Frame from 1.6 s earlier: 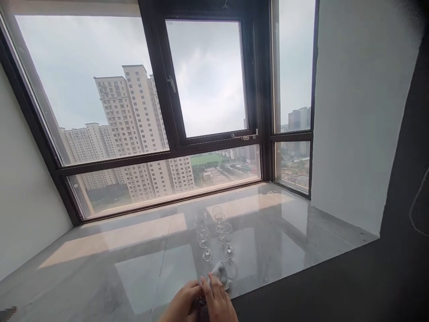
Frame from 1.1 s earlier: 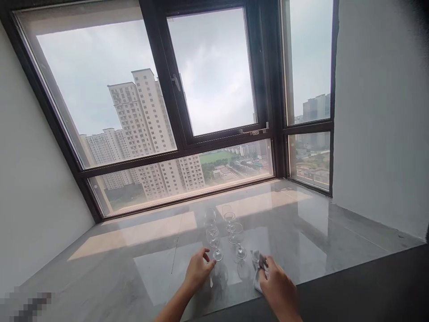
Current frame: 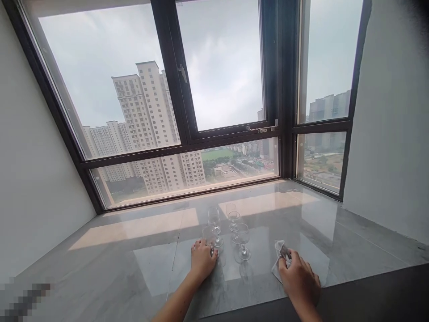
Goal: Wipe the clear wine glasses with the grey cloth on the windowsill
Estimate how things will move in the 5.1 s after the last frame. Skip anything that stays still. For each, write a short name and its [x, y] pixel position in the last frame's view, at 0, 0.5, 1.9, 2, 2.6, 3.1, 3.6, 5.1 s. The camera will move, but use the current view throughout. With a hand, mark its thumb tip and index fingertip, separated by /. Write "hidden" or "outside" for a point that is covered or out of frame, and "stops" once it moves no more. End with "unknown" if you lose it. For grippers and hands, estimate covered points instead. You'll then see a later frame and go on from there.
clear wine glass: [208, 236] [149, 235] stops
clear wine glass: [216, 230] [216, 230] [167, 242] [150, 246] [139, 249] stops
clear wine glass: [214, 218] [214, 218] [214, 218] [214, 218] [214, 218] [216, 218] [176, 254] [132, 265]
clear wine glass: [242, 241] [242, 241] [242, 241] [242, 241] [242, 241] [242, 241] [242, 241] [223, 241]
left hand: [216, 251]/[214, 243] [157, 244]/[155, 244] [177, 266]/[177, 254] [161, 269]/[161, 257] [163, 277]/[161, 266] [221, 236]/[222, 227] [179, 289]/[186, 268] [231, 277]/[231, 255]

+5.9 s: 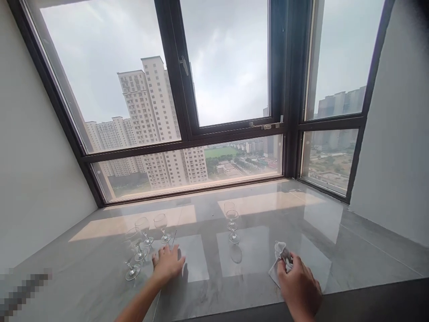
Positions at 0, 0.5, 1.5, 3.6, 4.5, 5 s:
grey cloth: [280, 261] [281, 259] [280, 260] hidden [244, 267] [242, 266]
clear wine glass: [233, 223] [234, 221] [155, 246] [159, 240] stops
clear wine glass: [230, 211] [230, 211] [230, 211] [148, 263] stops
left hand: [183, 255]/[178, 245] [245, 255]/[241, 237] [170, 272]/[168, 256] [157, 286]/[163, 271] [153, 278]/[154, 272] [157, 275]/[158, 274]

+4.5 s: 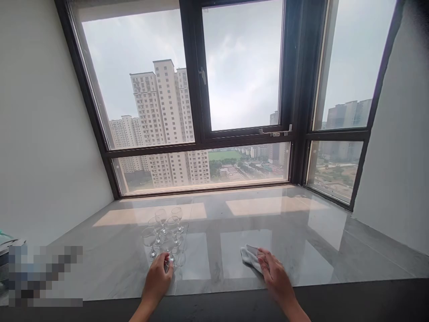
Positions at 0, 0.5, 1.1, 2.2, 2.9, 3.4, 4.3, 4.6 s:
grey cloth: [252, 259] [249, 258] [246, 250] [226, 221] [219, 216] [215, 232] stops
clear wine glass: [168, 247] [169, 246] [209, 229] [209, 227] [210, 226] [212, 233] stops
left hand: [171, 262]/[171, 258] [174, 260]/[174, 260] [205, 241]/[207, 243] [197, 241]/[200, 238] [197, 241]/[201, 239] [197, 244]/[203, 238] [200, 237]/[201, 238] [200, 238]/[203, 239]
right hand: [261, 261]/[256, 251] [258, 263]/[252, 247] [255, 257]/[247, 237] [228, 217]/[228, 208] [223, 220]/[225, 210] [222, 230]/[217, 220] [218, 226]/[217, 212] [220, 229]/[216, 214]

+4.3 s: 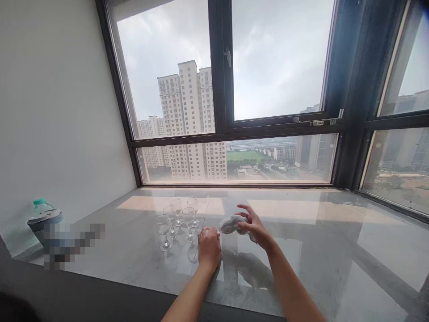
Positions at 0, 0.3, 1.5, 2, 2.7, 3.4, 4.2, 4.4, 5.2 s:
grey cloth: [235, 224] [236, 228] [230, 242] [234, 239] [233, 239] [226, 233] [225, 235] [229, 230] [237, 224]
clear wine glass: [189, 223] [189, 223] [189, 223] [189, 223] [189, 223] [189, 224] [214, 218] [215, 219] [227, 227]
clear wine glass: [227, 227] [228, 231] [223, 225] [249, 213] [256, 212] stops
left hand: [216, 233]/[218, 235] [217, 234]/[219, 236] [219, 233]/[220, 231] [222, 241]/[220, 224] [222, 239]/[219, 229] [202, 234]/[196, 228] [211, 238]/[213, 232] [212, 238]/[213, 232] [219, 240]/[222, 240]
right hand: [239, 224]/[238, 207] [242, 228]/[237, 210] [225, 229]/[230, 205] [248, 207]/[265, 200] [246, 211]/[258, 201] [240, 238]/[228, 217] [236, 235]/[231, 220] [239, 227]/[236, 214] [237, 223]/[237, 213]

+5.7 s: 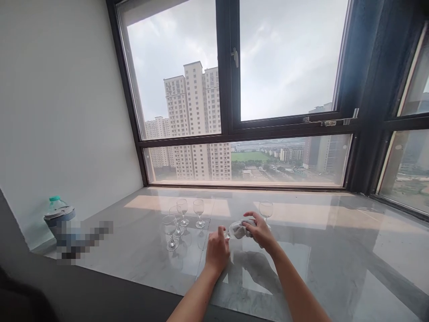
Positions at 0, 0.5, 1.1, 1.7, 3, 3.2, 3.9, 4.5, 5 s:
grey cloth: [241, 230] [244, 233] [243, 230] [241, 241] [241, 246] stops
clear wine glass: [235, 231] [231, 231] [228, 229] [219, 227] [231, 227] [237, 220] [265, 217] [270, 220] [271, 220]
right hand: [242, 222]/[243, 216] [243, 223]/[239, 213] [245, 224]/[247, 214] [240, 233]/[236, 223] [230, 234]/[238, 208] [234, 225]/[247, 205] [259, 215]/[283, 210] [263, 217]/[285, 213] [263, 217]/[286, 212]

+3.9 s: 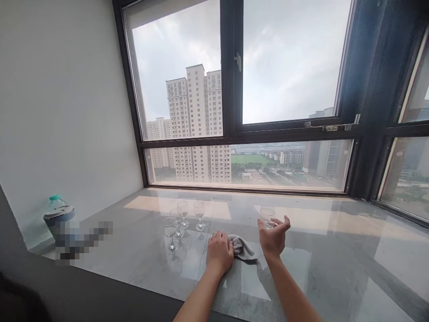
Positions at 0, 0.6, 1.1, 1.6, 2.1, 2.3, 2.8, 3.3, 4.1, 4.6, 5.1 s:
grey cloth: [243, 249] [243, 249] [243, 249] [235, 244] [225, 240] [226, 236] [222, 241] [232, 223] [229, 239] [228, 233] [228, 235]
clear wine glass: [170, 233] [170, 233] [170, 233] [170, 233] [170, 233] [170, 233] [177, 234] [209, 237] [218, 238] stops
clear wine glass: [267, 221] [271, 224] [273, 224] stops
left hand: [231, 242]/[229, 241] [230, 241]/[228, 242] [229, 239]/[228, 240] [226, 237]/[224, 235] [208, 244]/[209, 237] [174, 241]/[163, 236] [180, 240]/[182, 241] [194, 243]/[200, 237] [201, 245]/[209, 232] [202, 242]/[209, 230] [205, 242]/[211, 233]
right hand: [261, 218]/[285, 214] [264, 221]/[287, 217] [265, 221]/[288, 216] [236, 237]/[233, 220] [238, 244]/[230, 226] [240, 243]/[231, 224] [235, 250]/[225, 229] [243, 233]/[239, 215] [236, 244]/[228, 225] [232, 241]/[229, 222] [230, 235]/[234, 221]

